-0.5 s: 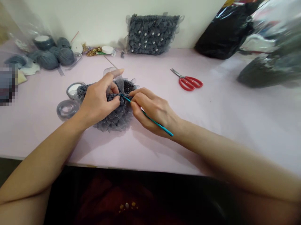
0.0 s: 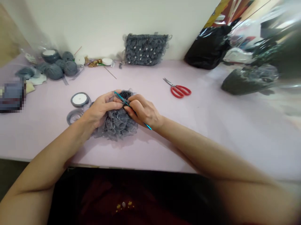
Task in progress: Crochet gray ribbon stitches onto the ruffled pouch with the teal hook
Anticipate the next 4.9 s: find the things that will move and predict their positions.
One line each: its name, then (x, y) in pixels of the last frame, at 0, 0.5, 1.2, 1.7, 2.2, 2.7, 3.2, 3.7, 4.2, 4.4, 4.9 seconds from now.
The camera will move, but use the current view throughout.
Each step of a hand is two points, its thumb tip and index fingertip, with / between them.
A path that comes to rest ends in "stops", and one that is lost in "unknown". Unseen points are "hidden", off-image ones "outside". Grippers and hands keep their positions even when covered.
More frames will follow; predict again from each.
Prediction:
teal crochet hook: (134, 111) (139, 113) (137, 108) (129, 109) (130, 106) (128, 105) (132, 104) (136, 110) (143, 114) (145, 115) (145, 110)
gray ruffled pouch: (116, 119) (106, 115) (109, 115) (109, 115) (105, 118) (108, 115) (104, 119) stops
sheer gray ribbon strand: (116, 96) (110, 95) (117, 95) (114, 92) (111, 91) (111, 89) (106, 91) (110, 97) (111, 98) (110, 100) (113, 103)
left hand: (125, 106)/(123, 93) (118, 105)/(115, 87) (120, 108)/(125, 92) (120, 105)/(115, 85) (112, 99)/(120, 86) (119, 100)/(114, 84) (112, 98)/(120, 85) (121, 112)/(122, 87) (120, 114)/(122, 91) (118, 116)/(124, 95) (116, 120)/(128, 103)
right hand: (126, 109)/(129, 111) (130, 111)/(129, 114) (126, 102)/(130, 110) (121, 104)/(127, 109) (122, 103)/(127, 108) (121, 102)/(125, 107) (122, 100)/(128, 107) (123, 110)/(127, 113) (129, 113)/(134, 117) (130, 114)/(135, 119) (130, 110)/(131, 117)

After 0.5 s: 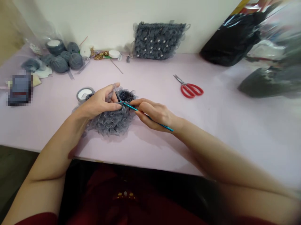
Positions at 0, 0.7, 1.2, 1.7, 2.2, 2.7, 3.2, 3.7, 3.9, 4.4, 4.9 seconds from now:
teal crochet hook: (147, 116) (145, 110) (136, 111) (138, 108) (135, 107) (141, 107) (144, 114) (151, 118) (153, 120) (154, 114) (155, 121)
gray ruffled pouch: (112, 116) (115, 115) (115, 115) (112, 118) (114, 115) (110, 120) (110, 122) (112, 120) (111, 120) stops
sheer gray ribbon strand: (117, 94) (124, 95) (121, 91) (119, 91) (118, 87) (113, 91) (117, 97) (117, 97) (117, 99) (120, 103) (119, 106)
left hand: (125, 107)/(122, 85) (127, 109)/(132, 91) (127, 105)/(122, 82) (119, 101)/(128, 85) (126, 101)/(121, 82) (120, 100)/(128, 84) (128, 114)/(130, 86) (127, 115)/(129, 89) (125, 117)/(131, 94) (122, 122)/(135, 104) (122, 122)/(135, 106)
right hand: (137, 113)/(136, 115) (134, 103)/(137, 111) (128, 104)/(133, 110) (130, 105)/(134, 110) (128, 103)/(132, 108) (130, 102)/(135, 109) (130, 112)/(135, 116) (137, 116)/(141, 120) (138, 117)/(142, 122) (137, 113)/(138, 119) (139, 120)/(141, 124)

